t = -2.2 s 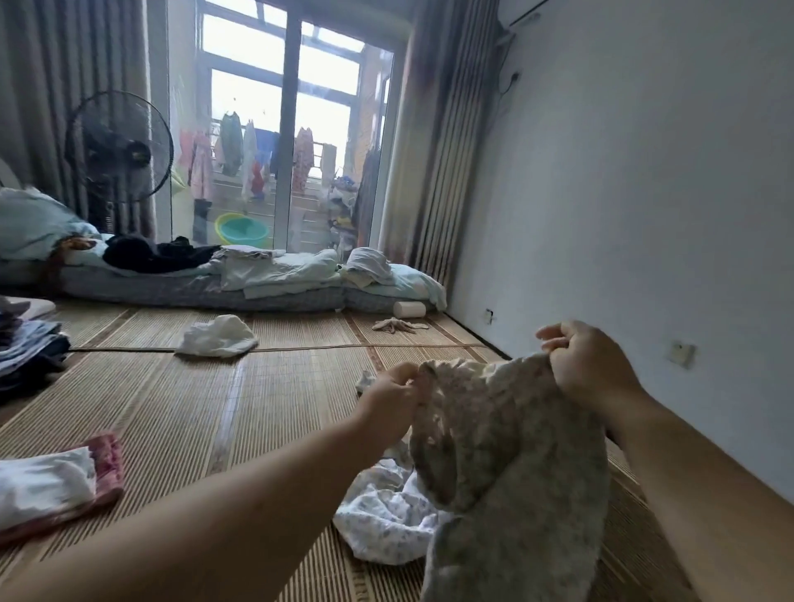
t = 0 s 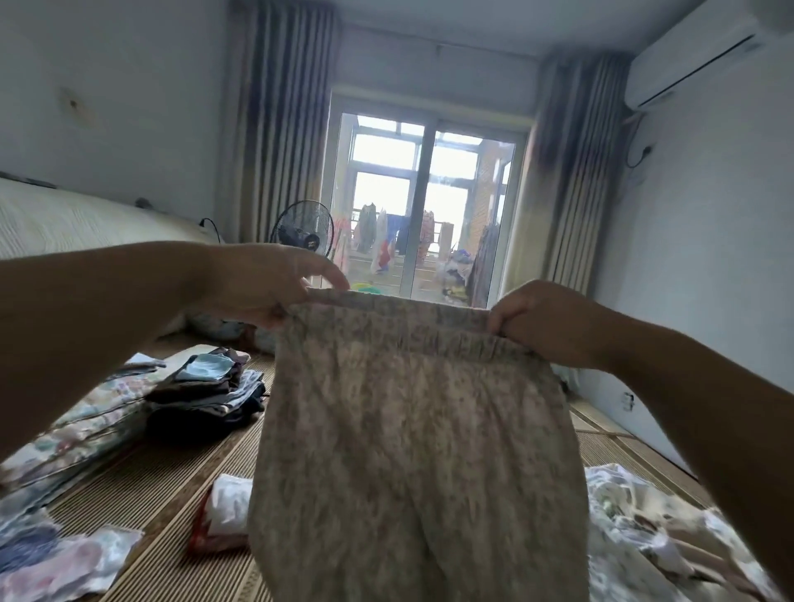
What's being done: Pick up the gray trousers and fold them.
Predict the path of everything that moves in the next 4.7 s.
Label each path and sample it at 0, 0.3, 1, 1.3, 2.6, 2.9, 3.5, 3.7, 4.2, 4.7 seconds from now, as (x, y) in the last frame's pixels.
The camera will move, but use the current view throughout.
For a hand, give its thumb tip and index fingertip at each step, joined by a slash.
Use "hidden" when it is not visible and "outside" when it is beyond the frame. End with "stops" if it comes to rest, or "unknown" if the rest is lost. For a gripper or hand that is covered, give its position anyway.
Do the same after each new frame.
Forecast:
gray patterned trousers: (419, 453) (406, 471) (417, 451) (413, 443) (412, 424) (421, 376) outside outside outside outside
left hand: (318, 316)/(333, 325) (346, 333)/(333, 334) (387, 283)/(372, 281) (416, 299)/(393, 307) unknown
right hand: (490, 319)/(469, 338) (488, 363)/(514, 374) (500, 283)/(501, 293) (457, 298)/(461, 308) (473, 300)/(464, 289) (469, 328)/(455, 321) outside outside outside outside

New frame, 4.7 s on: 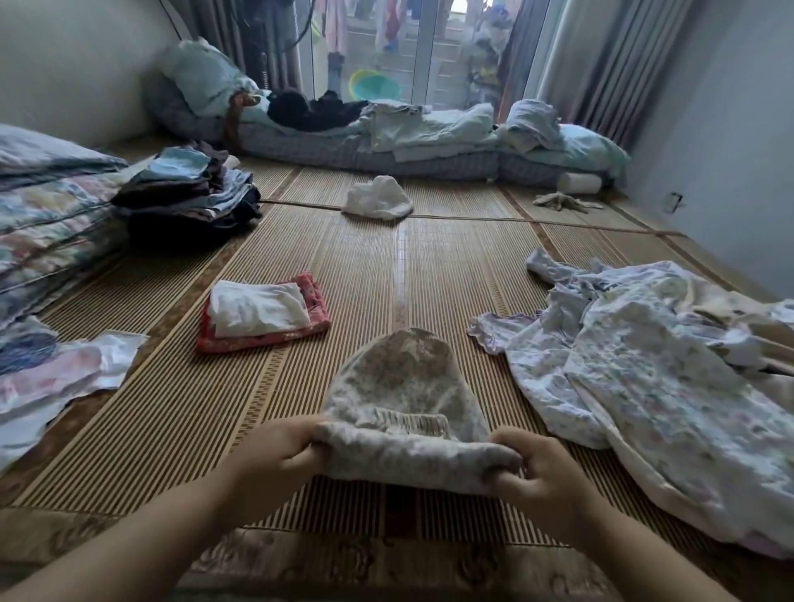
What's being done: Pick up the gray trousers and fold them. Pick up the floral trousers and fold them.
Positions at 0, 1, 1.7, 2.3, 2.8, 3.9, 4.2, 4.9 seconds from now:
gray patterned trousers: (407, 416) (400, 373) (385, 279) (393, 284) stops
white floral trousers: (680, 403) (680, 403) (680, 403) (680, 403) (764, 410) (522, 446) (533, 447) (526, 417)
left hand: (334, 448)/(359, 447) (402, 412)/(391, 356) (392, 303)/(377, 268) (530, 411)/(533, 360) (684, 373)/(663, 378) (488, 427)/(482, 381) (524, 401)/(510, 387) (448, 213)/(452, 214)
right hand: (490, 475)/(487, 467) (397, 399)/(412, 360) (382, 294)/(393, 272) (555, 401)/(571, 361) (681, 377)/(706, 401) (528, 404)/(530, 403) (552, 429)/(549, 443) (567, 285)/(545, 294)

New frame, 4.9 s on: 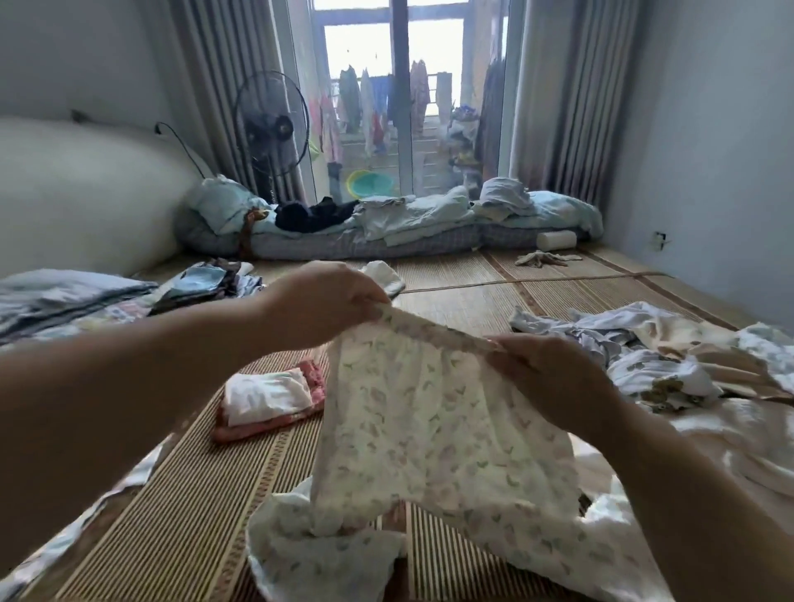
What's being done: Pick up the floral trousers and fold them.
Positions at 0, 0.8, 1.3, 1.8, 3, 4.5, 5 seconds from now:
white floral trousers: (434, 453) (396, 217) (398, 245) (397, 246) (406, 229) (423, 494) (411, 515)
left hand: (383, 306)/(390, 305) outside outside outside (376, 156)/(363, 166) (370, 590)/(392, 574) (340, 475)/(338, 492)
right hand: (484, 347)/(473, 355) outside unknown

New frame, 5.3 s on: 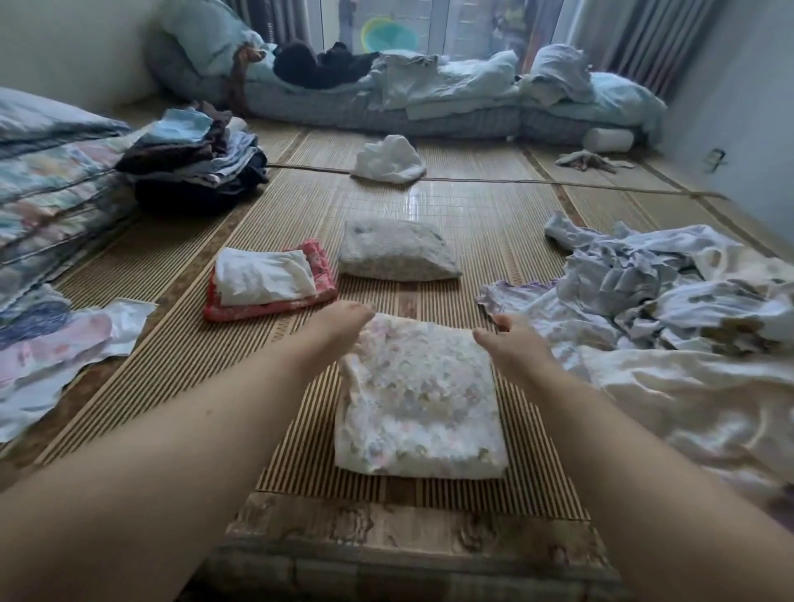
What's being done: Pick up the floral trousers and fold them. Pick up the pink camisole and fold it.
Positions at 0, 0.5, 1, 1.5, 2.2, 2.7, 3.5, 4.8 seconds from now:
white floral trousers: (419, 397) (423, 419) (411, 449) (412, 321) (397, 249) stops
pale pink camisole: (701, 410) (701, 410) (701, 410) (701, 410) (701, 410) (701, 410) (761, 426) (635, 215)
left hand: (375, 307)/(377, 320) (376, 397)/(394, 361) (377, 434)/(339, 371) (369, 330)/(387, 275) (381, 235)/(364, 229) (480, 332)/(478, 280) (690, 400)/(667, 330) (474, 31)/(459, 47)
right hand: (474, 330)/(488, 318) (438, 437)/(467, 445) (429, 421)/(438, 423) (445, 320)/(454, 292) (420, 232)/(430, 221) (480, 324)/(499, 283) (738, 417)/outside outside

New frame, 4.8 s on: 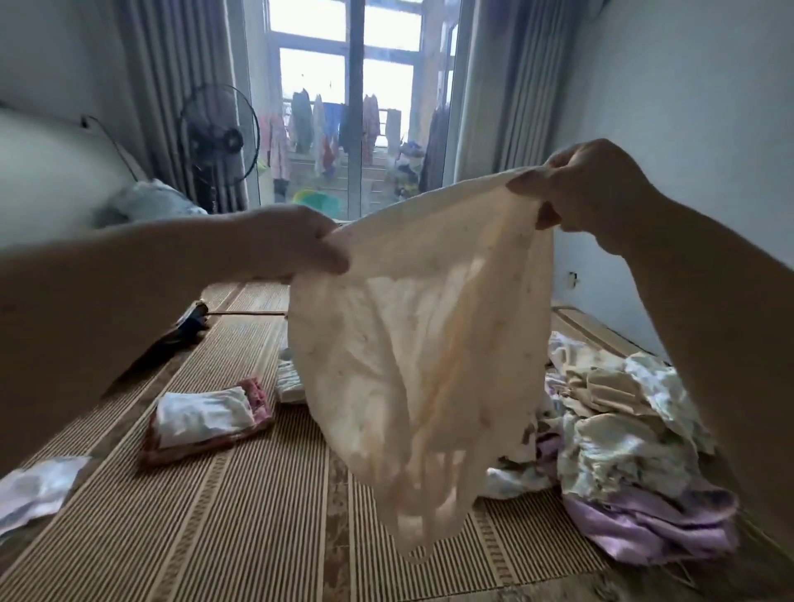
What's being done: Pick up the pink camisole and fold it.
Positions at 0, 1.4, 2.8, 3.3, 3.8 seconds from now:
pale pink camisole: (422, 348) (338, 493) (344, 359) (361, 347) (359, 579)
left hand: (343, 266)/(336, 274) (297, 501)/(297, 499) (264, 194)/(281, 171) (296, 291)/(303, 272) outside/(299, 587)
right hand: (507, 178)/(526, 193) (352, 601)/(375, 589) (431, 195)/(421, 188) (449, 284)/(430, 271) (442, 548)/(425, 551)

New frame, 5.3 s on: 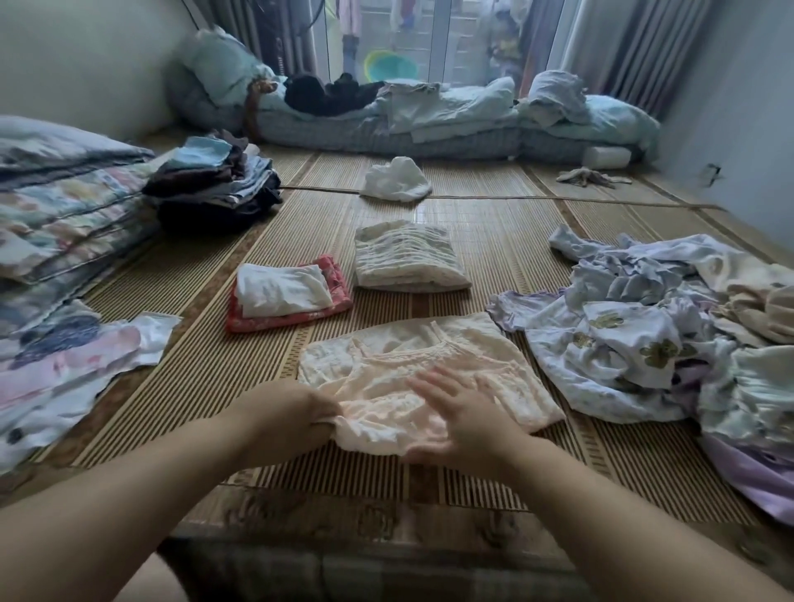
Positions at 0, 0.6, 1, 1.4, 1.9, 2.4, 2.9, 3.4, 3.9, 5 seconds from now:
pale pink camisole: (422, 382) (424, 352) (402, 350) (400, 433) (399, 417) (439, 436) (446, 458) (443, 416) (438, 491) (444, 228)
left hand: (339, 422)/(350, 418) (413, 391)/(397, 316) (326, 316)/(338, 338) (285, 427)/(316, 446) (435, 506)/(429, 421) (391, 588)/(430, 490) (368, 509)/(373, 521) (368, 370)/(378, 380) (352, 499)/(365, 511) outside
right hand: (397, 447)/(400, 371) (441, 305)/(434, 328) (446, 335)/(432, 360) (441, 469)/(417, 468) (432, 417)/(455, 368) outside/(482, 499) (518, 541)/(523, 570) (515, 375)/(508, 394) (467, 466)/(474, 470) outside

